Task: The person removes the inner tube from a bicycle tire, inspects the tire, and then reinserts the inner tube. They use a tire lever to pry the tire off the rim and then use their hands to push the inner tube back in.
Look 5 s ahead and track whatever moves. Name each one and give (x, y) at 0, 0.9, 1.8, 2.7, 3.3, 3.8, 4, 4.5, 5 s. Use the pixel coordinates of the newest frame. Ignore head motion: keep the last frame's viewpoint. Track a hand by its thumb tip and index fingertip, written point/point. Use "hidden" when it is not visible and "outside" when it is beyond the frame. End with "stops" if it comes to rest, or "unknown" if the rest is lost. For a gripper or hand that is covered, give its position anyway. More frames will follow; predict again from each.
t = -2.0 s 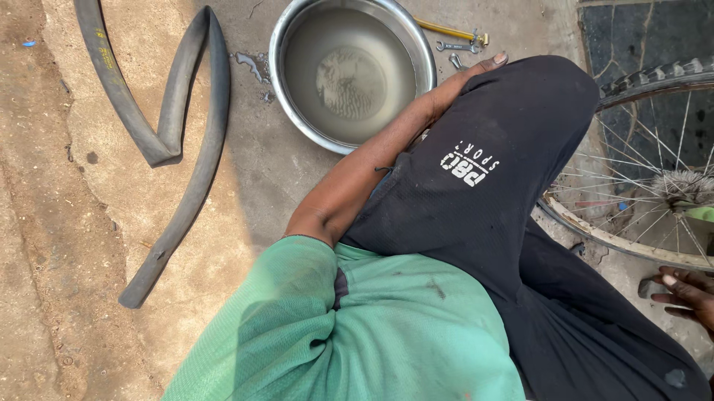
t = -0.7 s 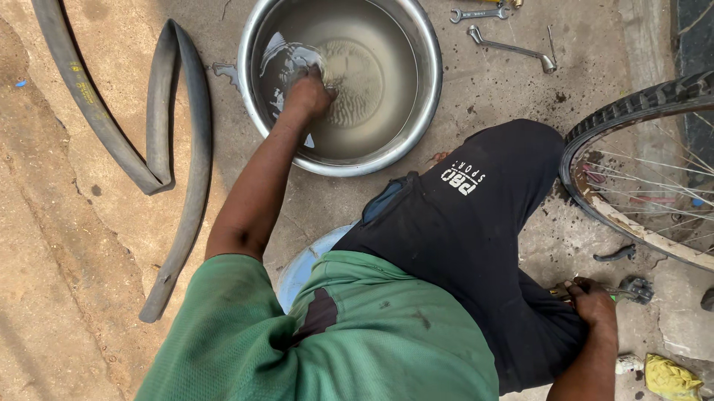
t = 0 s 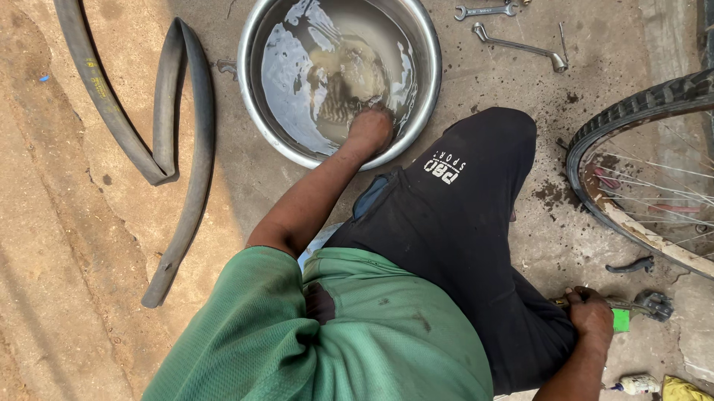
left hand: (387, 115)/(386, 112) (292, 77)/(291, 92) (338, 2)/(331, 4) (585, 132)/(579, 129) (619, 127)/(613, 99) (618, 125)/(607, 98) stops
right hand: (562, 279)/(577, 280) (561, 283)/(574, 284) (583, 279)/(590, 280) (636, 160)/(639, 148) outside outside outside outside/(710, 103) (690, 126)/(708, 111)

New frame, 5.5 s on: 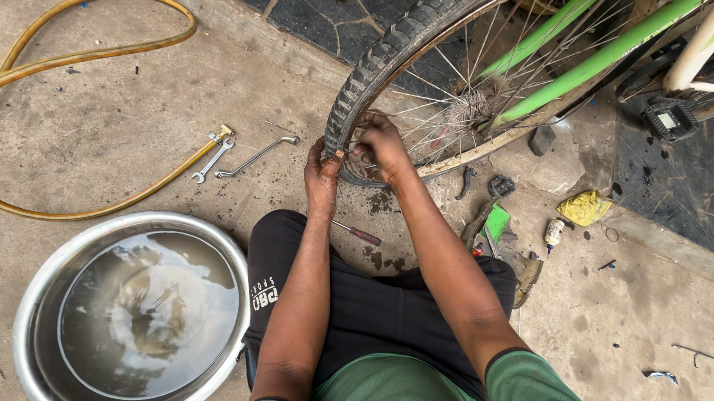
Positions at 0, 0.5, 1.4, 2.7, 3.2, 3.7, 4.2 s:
metal scissors: (491, 243) (491, 243) hidden (585, 256) (555, 273) (604, 287) (691, 302)
left hand: (340, 152)/(322, 139) (341, 152)/(323, 140) (336, 154)/(321, 140) (303, 171)/(292, 153) (290, 173)/(264, 151) (295, 171)/(280, 153) (277, 169)/(275, 154)
right hand: (361, 133)/(358, 113) (356, 125)/(357, 109) (401, 135)/(380, 128) (517, 253)/(512, 250) (488, 286)/(489, 285) (507, 278)/(510, 288) (484, 272)/(493, 255)

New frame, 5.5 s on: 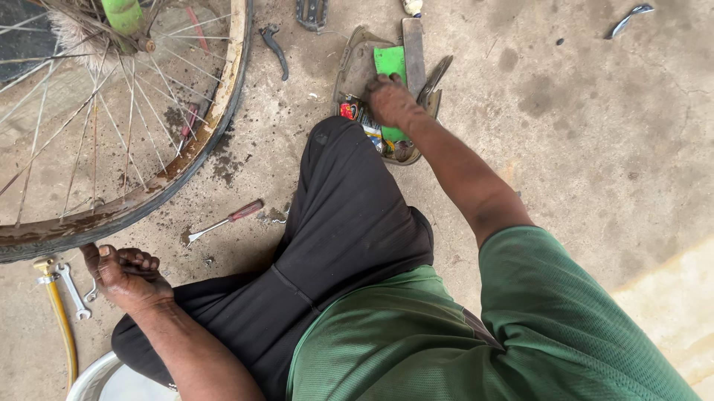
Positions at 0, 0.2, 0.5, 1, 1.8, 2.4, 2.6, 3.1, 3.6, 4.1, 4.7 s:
small metal valve pin: hidden hidden hidden hidden (68, 273) (81, 279) (92, 271) (110, 262) (131, 259) (156, 249) (189, 234)
green and dark red rubber sheet: (390, 76) (411, 73) (436, 83) (430, 64) (435, 76) stops
bunch of yellow and blue patch packets: (373, 134) (373, 134) (373, 134) (373, 134) (402, 82) (377, 121) (369, 133) stops
left hand: (111, 249)/(81, 241) (111, 246)/(80, 238) (114, 242)/(80, 234) (30, 314)/(40, 291) (70, 285)/(91, 267) (80, 280)/(101, 264) (85, 275)/(103, 255) (106, 262)/(120, 246) (142, 266)/(124, 250) (116, 252)/(127, 235) (129, 249)/(138, 223)
right hand: (383, 112)/(371, 102) (396, 122)/(395, 111) (408, 124)/(413, 116) (388, 113)/(385, 97) (402, 92)/(410, 78) (386, 118)/(398, 115) (360, 99)/(354, 95) (344, 87)/(349, 83) (346, 76)/(351, 69) (298, 141)/(291, 136) (201, 230)/(202, 227)

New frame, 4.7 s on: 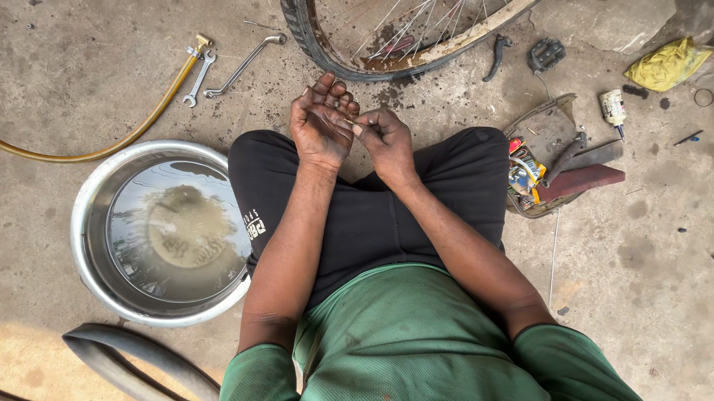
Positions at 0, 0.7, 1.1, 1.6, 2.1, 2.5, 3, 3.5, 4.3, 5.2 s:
small metal valve pin: (348, 123) (346, 105) hidden hidden hidden hidden hidden hidden (363, 72) (368, 74)
left hand: (308, 93)/(330, 82) (344, 96)/(347, 93) (313, 80)/(320, 74) (320, 83)/(328, 67) (333, 82)/(337, 65) (331, 87)/(335, 70) (320, 83)/(318, 72) (324, 70)/(332, 67) (357, 74)/(357, 72) (363, 78)/(372, 91)
right hand: (356, 127)/(358, 127) (378, 123)/(373, 117) (254, 154)/(235, 147) (189, 208)/(195, 209) (225, 194)/(231, 193) (233, 193)/(232, 190) (225, 191)/(226, 190) (210, 126)/(210, 120) (368, 68)/(367, 64) (376, 77)/(371, 65)

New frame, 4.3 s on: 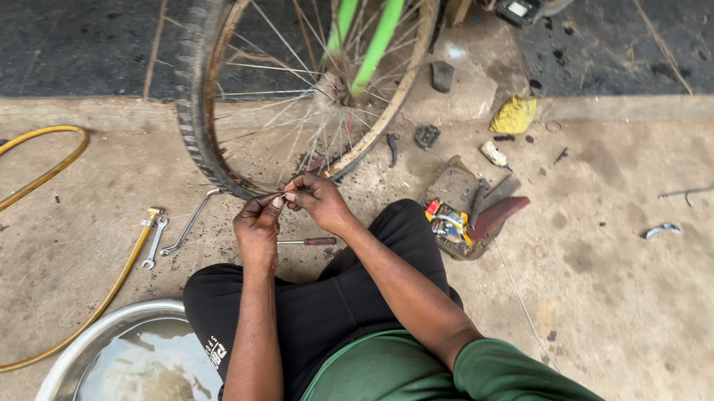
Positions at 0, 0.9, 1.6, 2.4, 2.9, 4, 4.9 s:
small metal valve pin: (283, 196) (281, 198) (301, 190) (318, 191) (308, 196) (325, 209) (344, 179)
left hand: (279, 199)/(279, 197) (278, 202)/(289, 208) (291, 202)/(289, 200) (313, 197)/(323, 201) (302, 199)/(310, 210) (322, 219)/(328, 221) (347, 196)/(343, 205)
right hand: (287, 192)/(284, 190) (288, 198)/(282, 191) (306, 187)/(308, 198) (331, 190)/(327, 192) (323, 194)/(322, 191) (339, 209)/(347, 210) (353, 181)/(343, 183)

